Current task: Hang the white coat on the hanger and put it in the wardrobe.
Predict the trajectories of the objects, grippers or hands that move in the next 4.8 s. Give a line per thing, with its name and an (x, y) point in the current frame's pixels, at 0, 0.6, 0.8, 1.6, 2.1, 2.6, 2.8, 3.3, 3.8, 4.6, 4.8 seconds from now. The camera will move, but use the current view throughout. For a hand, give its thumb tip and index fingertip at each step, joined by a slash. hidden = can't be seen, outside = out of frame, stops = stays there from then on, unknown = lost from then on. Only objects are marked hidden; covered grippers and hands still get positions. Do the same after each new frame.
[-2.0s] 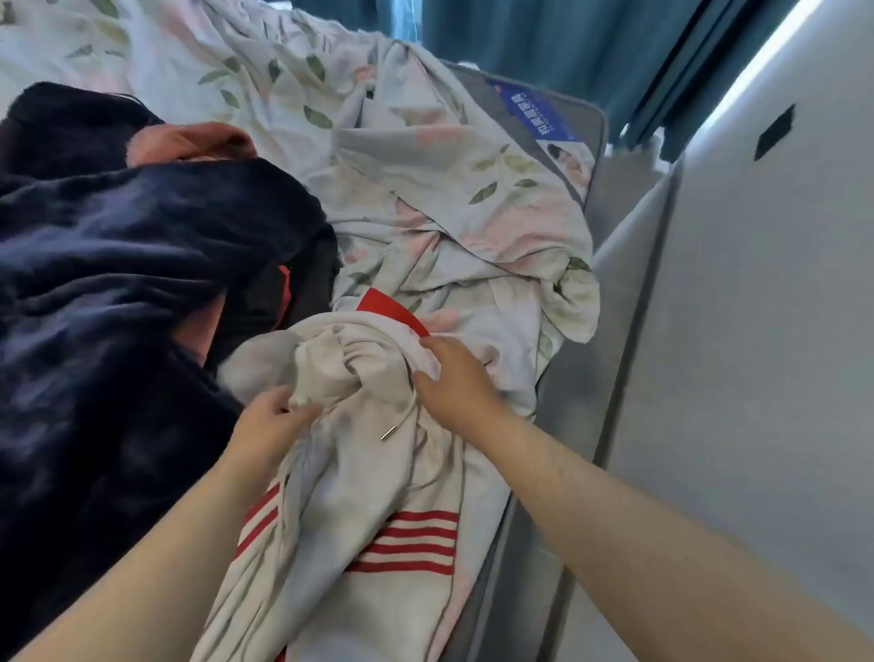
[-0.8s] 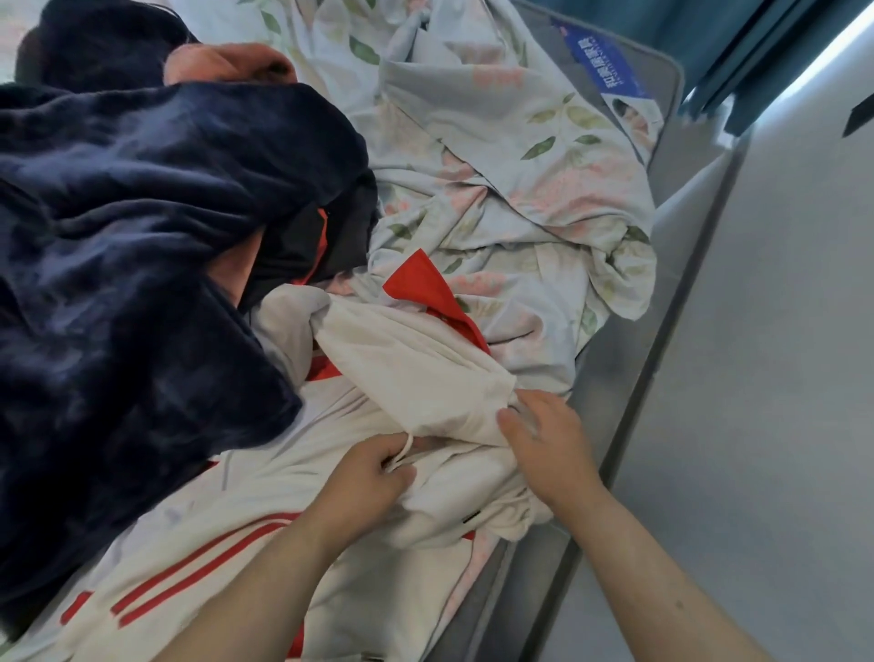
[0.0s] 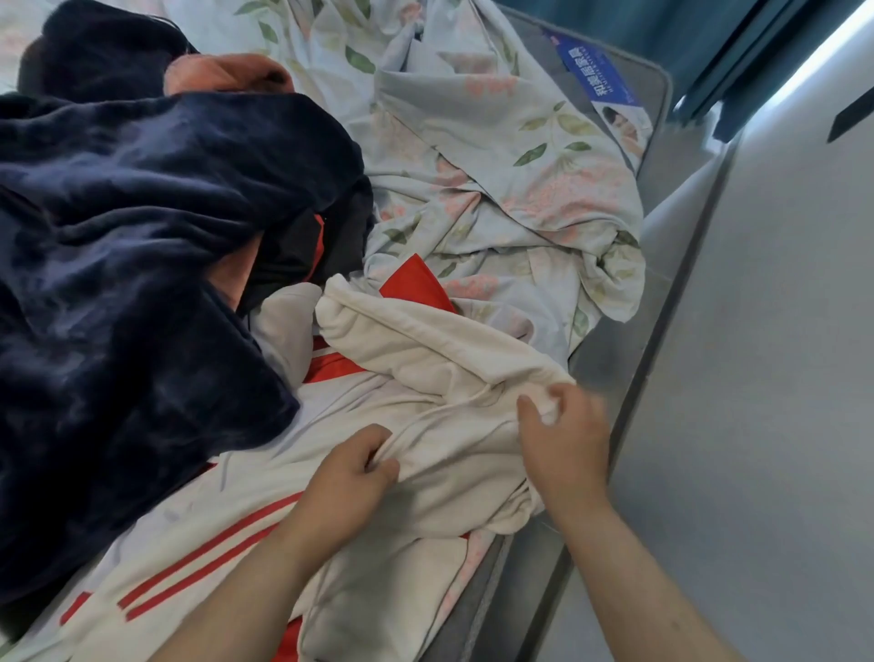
white hooded coat with red sleeve stripes: (403, 478) (379, 500) (373, 510) (338, 585) hidden hidden hidden hidden hidden hidden hidden
left hand: (390, 462)/(392, 465) (389, 560)/(405, 538) (417, 589)/(420, 591) (314, 557)/(364, 531) unknown
right hand: (518, 395)/(538, 394) (529, 429)/(509, 415) (541, 417)/(519, 413) (464, 476)/(407, 458) unknown

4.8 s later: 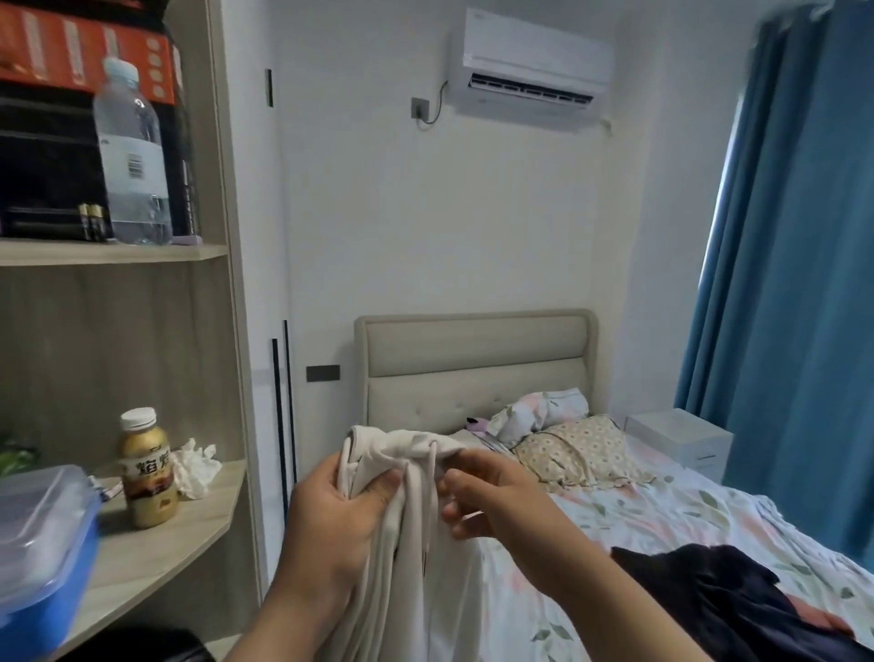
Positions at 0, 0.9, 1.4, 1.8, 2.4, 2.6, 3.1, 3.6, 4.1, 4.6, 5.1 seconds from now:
white hooded coat with red sleeve stripes: (407, 566) (346, 418) (308, 399) (305, 384) (313, 366) (313, 368) (324, 377) (335, 372) stops
white wardrobe door with black handle: (277, 348) (277, 348) (277, 348) (277, 348) (261, 342) (264, 342) (308, 338) (324, 332) (332, 328) (339, 316) (339, 316)
left hand: (402, 467)/(400, 447) (323, 372)/(324, 372) (289, 367)/(292, 368) (282, 359)/(283, 357) (281, 349)/(284, 344) (282, 349)/(287, 343) (301, 359)/(305, 358) (311, 349)/(309, 345) (317, 345)/(320, 341) (318, 346)/(320, 342) (317, 356)/(320, 346)
right hand: (442, 481)/(424, 479) (347, 381)/(336, 377) (321, 365)/(314, 361) (306, 349)/(301, 347) (278, 348)/(278, 349) (280, 348)/(283, 349) (334, 344)/(342, 340) (357, 338)/(360, 333) (369, 334)/(369, 331) (346, 349)/(344, 345) (322, 350)/(324, 357)

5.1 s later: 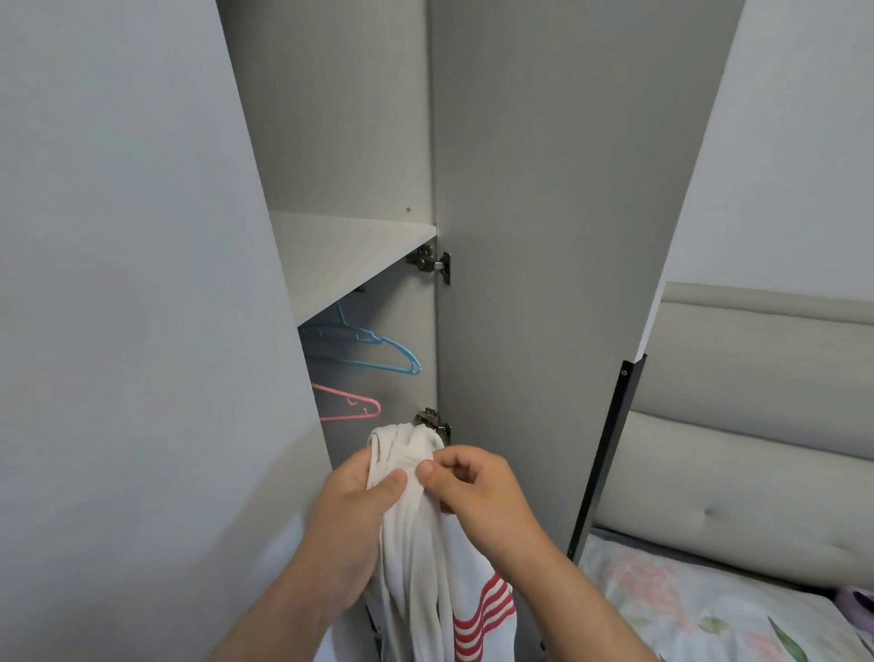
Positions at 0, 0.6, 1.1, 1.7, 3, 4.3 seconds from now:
white hooded coat with red sleeve stripes: (434, 566) (351, 624) (393, 527) (421, 440) (402, 457) (426, 632)
light blue plastic hanger: (350, 344) (350, 344) (350, 344) (361, 335) (362, 330) (413, 458)
left hand: (402, 476)/(420, 443) (356, 501)/(368, 482) (373, 464)/(382, 454) (391, 405)/(393, 390) (372, 409)/(376, 396) (440, 515)/(451, 498)
right hand: (419, 463)/(424, 484) (373, 494)/(376, 518) (438, 406)/(429, 416) (386, 355)/(399, 339) (400, 335)/(401, 350) (456, 520)/(454, 530)

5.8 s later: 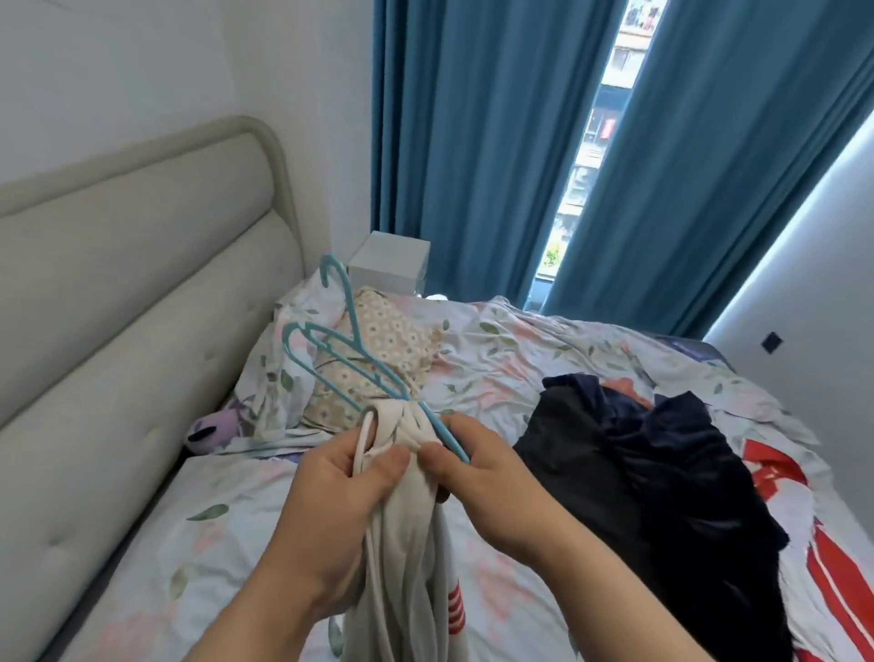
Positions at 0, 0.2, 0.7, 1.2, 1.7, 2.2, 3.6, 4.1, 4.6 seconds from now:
white hooded coat with red sleeve stripes: (406, 560) (410, 506) (490, 428) (513, 419) (472, 441) (470, 429) (450, 430) (462, 458) (467, 470)
light blue plastic hanger: (362, 371) (402, 316) (456, 281) (496, 328) (486, 390) (527, 379) (484, 422) (476, 438) (468, 403)
left hand: (407, 449)/(421, 428) (424, 378)/(447, 366) (491, 327)/(511, 313) (513, 359)/(527, 351) (470, 412)/(479, 403) (429, 349)/(436, 346) (402, 356)/(408, 358) (454, 423)/(448, 405) (458, 446)/(444, 420)
right hand: (417, 444)/(413, 451) (440, 380)/(438, 387) (497, 328)/(493, 336) (518, 358)/(513, 364) (490, 413)/(489, 415) (543, 402)/(543, 407) (530, 421)/(522, 420) (519, 433)/(517, 443) (544, 454)/(543, 456)

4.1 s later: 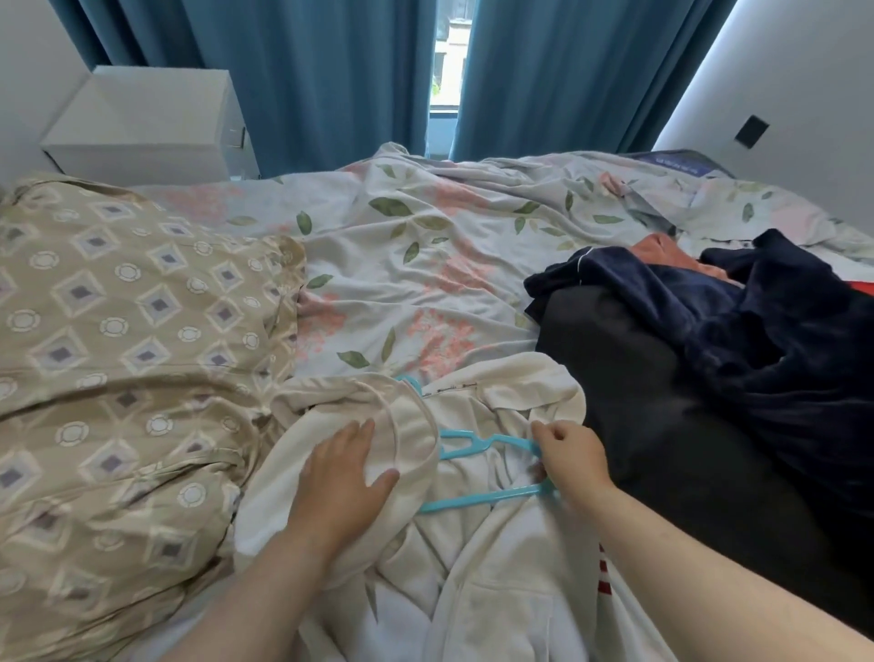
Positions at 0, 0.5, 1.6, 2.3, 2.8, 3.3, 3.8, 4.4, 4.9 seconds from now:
white hooded coat with red sleeve stripes: (437, 546) (453, 552) (426, 583) (423, 591) (437, 587) outside outside outside outside
light blue plastic hanger: (448, 461) (400, 628) stops
left hand: (393, 463)/(364, 415) (416, 508)/(367, 442) (389, 480)/(367, 442) (388, 476)/(365, 436) (390, 473)/(371, 431) outside outside outside outside
right hand: (536, 424)/(540, 450) (592, 445)/(591, 448) (442, 498)/(447, 449) (440, 492)/(445, 443) outside outside outside outside outside

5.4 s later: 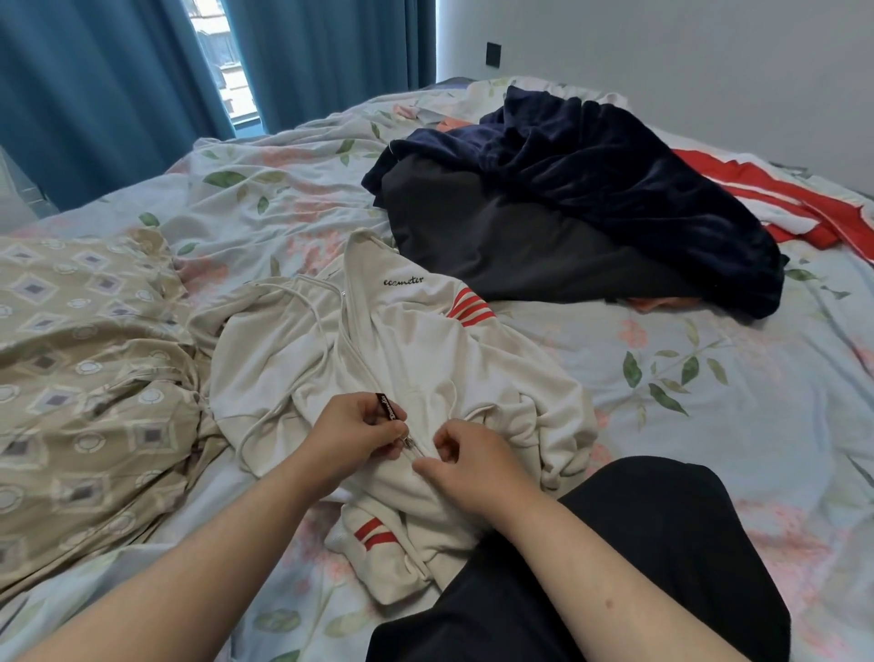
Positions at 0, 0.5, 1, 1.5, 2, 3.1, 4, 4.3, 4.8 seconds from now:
white hooded coat with red sleeve stripes: (393, 396) (400, 404) (393, 403) (399, 415) (386, 415) (409, 437) (398, 443) (393, 440) (392, 436)
left hand: (399, 429)/(399, 423) (401, 413)/(401, 409) (390, 425)/(390, 421) (383, 401)/(384, 398) (375, 405)/(376, 398) (406, 432)/(406, 427) (351, 385)/(352, 380) stops
right hand: (412, 461)/(438, 454) (451, 490)/(471, 502) (392, 446)/(422, 451) (454, 505)/(476, 501) (383, 434)/(409, 441) (486, 494)/(493, 499) (423, 488)/(435, 492) (391, 438)/(402, 429) (384, 440)/(398, 452)

